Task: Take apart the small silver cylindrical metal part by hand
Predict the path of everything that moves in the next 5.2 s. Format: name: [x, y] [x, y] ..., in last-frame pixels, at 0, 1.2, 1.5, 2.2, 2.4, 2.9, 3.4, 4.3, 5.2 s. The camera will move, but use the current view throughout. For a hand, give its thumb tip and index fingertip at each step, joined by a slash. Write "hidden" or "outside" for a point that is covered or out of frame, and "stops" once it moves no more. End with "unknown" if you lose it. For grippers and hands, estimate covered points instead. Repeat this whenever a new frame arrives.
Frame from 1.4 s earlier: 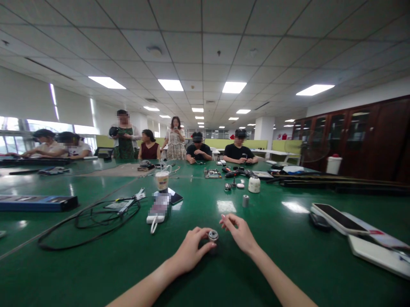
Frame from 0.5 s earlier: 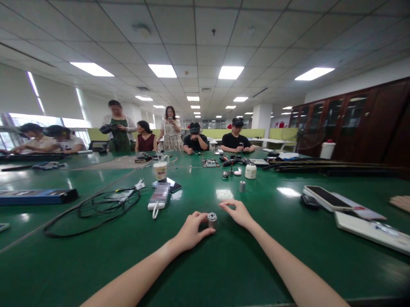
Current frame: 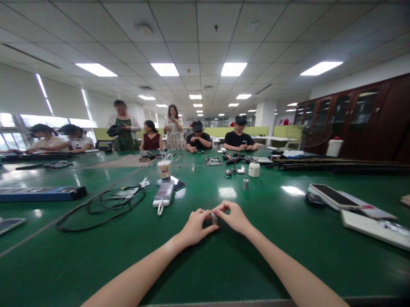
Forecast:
left hand: [218, 228]/[218, 216] [213, 209]/[214, 209] [216, 212]/[217, 211] [220, 226]/[217, 218] stops
right hand: [215, 207]/[216, 213] [212, 227]/[210, 216] [214, 227]/[210, 215] [223, 196]/[219, 212] [218, 204]/[217, 203] [215, 209]/[215, 202] [221, 207]/[221, 205] [215, 208]/[214, 205] [216, 206]/[216, 203]

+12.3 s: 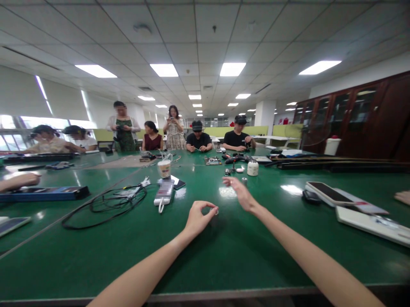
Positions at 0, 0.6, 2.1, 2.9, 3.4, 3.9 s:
left hand: [216, 208]/[216, 209] [214, 206]/[214, 207] [219, 216]/[217, 203] [222, 222]/[221, 207] stops

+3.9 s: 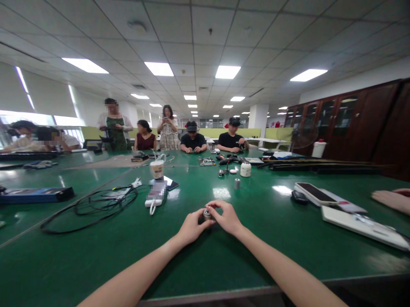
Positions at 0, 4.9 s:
right hand: [208, 208]/[205, 208] [273, 164]/[269, 100]

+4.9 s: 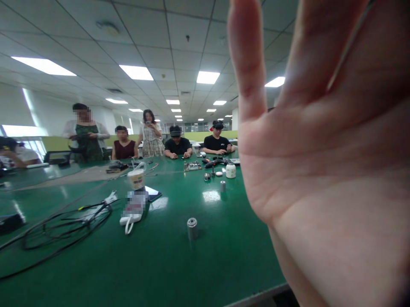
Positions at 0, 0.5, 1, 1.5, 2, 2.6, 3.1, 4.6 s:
right hand: [241, 171]/[234, 100] [208, 175]/[212, 114] [196, 238]/[190, 225] [192, 239]/[193, 228] [191, 237]/[195, 227] [198, 230]/[192, 215] [191, 216]/[191, 218] [190, 220]/[190, 219]

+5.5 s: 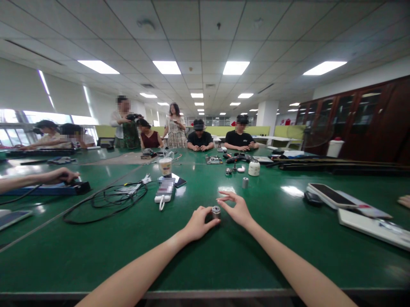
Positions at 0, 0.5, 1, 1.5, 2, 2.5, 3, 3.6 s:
left hand: [219, 221]/[218, 212] [219, 222]/[218, 211] [218, 221]/[217, 214] [219, 221]/[218, 214] [219, 219]/[218, 204] [217, 207]/[219, 206] [211, 204]/[211, 204] [214, 205]/[215, 205]
right hand: [219, 202]/[218, 191] [223, 204]/[222, 202] [217, 206]/[214, 204] [217, 207]/[215, 206] [224, 198]/[220, 197] stops

